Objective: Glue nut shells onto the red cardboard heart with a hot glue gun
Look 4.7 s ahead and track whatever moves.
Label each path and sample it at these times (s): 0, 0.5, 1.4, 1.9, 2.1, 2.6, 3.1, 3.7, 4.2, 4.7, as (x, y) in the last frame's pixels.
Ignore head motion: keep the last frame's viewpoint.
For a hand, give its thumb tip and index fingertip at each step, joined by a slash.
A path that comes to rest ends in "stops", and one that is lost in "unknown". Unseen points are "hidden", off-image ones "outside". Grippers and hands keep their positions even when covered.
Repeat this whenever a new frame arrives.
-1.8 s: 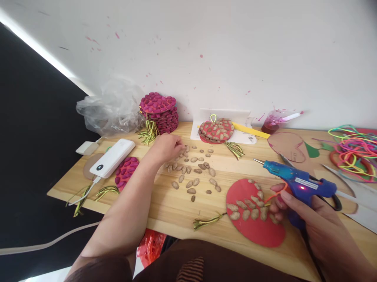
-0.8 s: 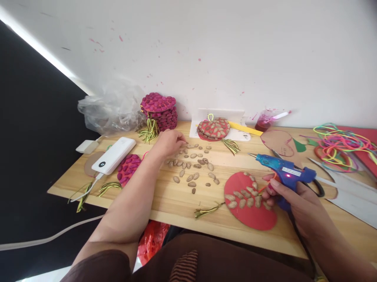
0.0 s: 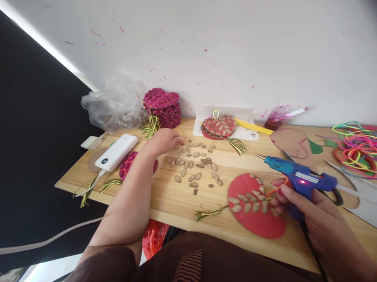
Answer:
left hand: (180, 139)/(181, 145) (188, 148)/(188, 148) (189, 134)/(184, 136) (188, 133)/(182, 138) (187, 136)/(184, 138) (188, 157)/(191, 157) (200, 149)/(202, 151) (198, 156)/(199, 157) (199, 160)/(201, 160) (212, 168)/(213, 170)

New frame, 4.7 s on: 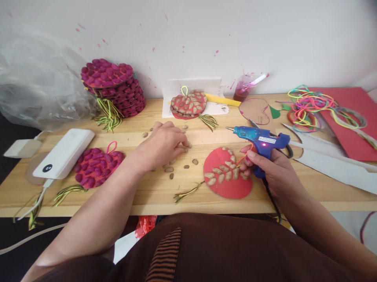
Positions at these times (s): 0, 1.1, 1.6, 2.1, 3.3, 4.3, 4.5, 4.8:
blue hot glue gun: (261, 139) (263, 139) (263, 140) (264, 140) (292, 155) (296, 145) (317, 146) (341, 187)
tan nut shell: hidden hidden hidden hidden (209, 163) (230, 204) (230, 185) (235, 163)
left hand: (185, 149)/(187, 151) (198, 156)/(196, 158) (199, 155)/(197, 158) (199, 155)/(197, 158) (210, 164)/(207, 161) (232, 204)/(227, 204) (233, 187)/(225, 183) (240, 165)/(229, 162)
right hand: (246, 152)/(245, 153) (248, 152)/(248, 155) (247, 151)/(248, 155) (248, 152)/(249, 155) (273, 168)/(267, 170) (280, 155)/(272, 155) (293, 158)/(282, 158) (315, 199)/(302, 208)

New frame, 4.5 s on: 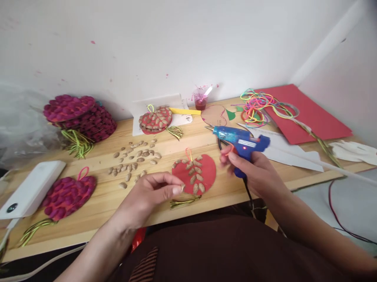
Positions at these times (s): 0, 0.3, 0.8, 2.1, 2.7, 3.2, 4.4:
blue hot glue gun: (241, 141) (252, 171) (242, 184) (238, 181) (239, 181) (239, 181) (236, 181)
tan nut shell: (183, 187) (181, 167) (187, 169) (187, 169) (187, 169) (186, 168) (184, 166)
left hand: (183, 189)/(181, 186) (180, 169)/(180, 167) (187, 171)/(185, 169) (186, 171)/(185, 169) (186, 171)/(184, 168) (185, 170)/(184, 169) (183, 169)/(181, 166)
right hand: (227, 154)/(224, 155) (234, 185)/(234, 195) (229, 199)/(231, 209) (225, 196)/(222, 200) (226, 195)/(224, 200) (225, 195)/(223, 201) (225, 196)/(228, 205)

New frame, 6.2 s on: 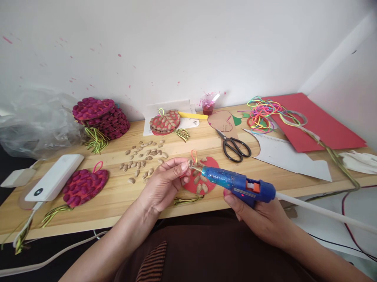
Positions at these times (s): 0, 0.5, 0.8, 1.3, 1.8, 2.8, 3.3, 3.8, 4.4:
blue hot glue gun: (238, 183) (239, 183) (236, 183) (251, 154) (243, 149) (240, 150) stops
tan nut shell: (190, 163) (192, 163) (191, 162) (203, 159) hidden hidden hidden hidden hidden
left hand: (190, 165)/(188, 164) (192, 165)/(189, 164) (192, 164)/(189, 164) (202, 158)/(201, 157) (207, 155)/(210, 157) (209, 157)/(210, 160) (207, 155)/(211, 155) (208, 156)/(213, 157) (207, 156)/(211, 159)
right hand: (226, 196)/(231, 207) (227, 193)/(233, 206) (226, 193)/(236, 202) (243, 161)/(233, 165) (238, 152)/(227, 156) (235, 155)/(226, 160) stops

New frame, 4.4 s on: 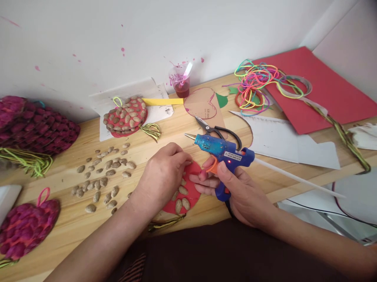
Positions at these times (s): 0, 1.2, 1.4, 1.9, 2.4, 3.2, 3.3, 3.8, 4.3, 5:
blue hot glue gun: (225, 151) (224, 151) (224, 152) (223, 151) (223, 151) (221, 151) (221, 151) (223, 154) (240, 167) (226, 177)
red cardboard heart with tassel, partly covered in shells: (181, 188) (181, 188) (181, 188) (181, 188) (181, 188) (181, 188) (181, 188) (181, 188) (176, 188) (168, 190)
left hand: (185, 159)/(191, 161) (175, 175)/(190, 161) (180, 177)/(192, 162) (183, 180)/(191, 161) (189, 183)/(191, 162) (191, 181)/(191, 172) (179, 180)/(186, 161) (128, 203)/(144, 201) (167, 226)/(157, 220) (141, 195)/(144, 190)
right hand: (218, 161)/(209, 168) (217, 161)/(208, 167) (218, 161)/(209, 168) (216, 161)/(207, 167) (214, 160)/(207, 166) (213, 159)/(208, 165) (215, 160)/(208, 165) (219, 162)/(209, 168) (228, 177)/(220, 178) (216, 190)/(208, 192)

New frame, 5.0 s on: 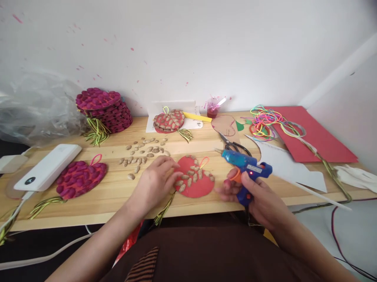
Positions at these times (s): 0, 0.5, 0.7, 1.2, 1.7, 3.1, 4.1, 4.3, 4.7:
blue hot glue gun: (246, 164) (226, 142) (225, 144) (226, 145) (230, 144) (208, 148) stops
left hand: (179, 171)/(180, 170) (186, 154)/(189, 157) (185, 155)/(188, 157) (183, 154)/(188, 152) (183, 191)/(179, 163) (178, 200)/(183, 184) (162, 190)/(166, 189) (150, 200)/(155, 198) (110, 192)/(104, 197)
right hand: (239, 170)/(230, 176) (221, 147)/(214, 154) (220, 148)/(214, 156) (220, 151)/(214, 157) (225, 149)/(219, 157) (202, 155)/(198, 163) stops

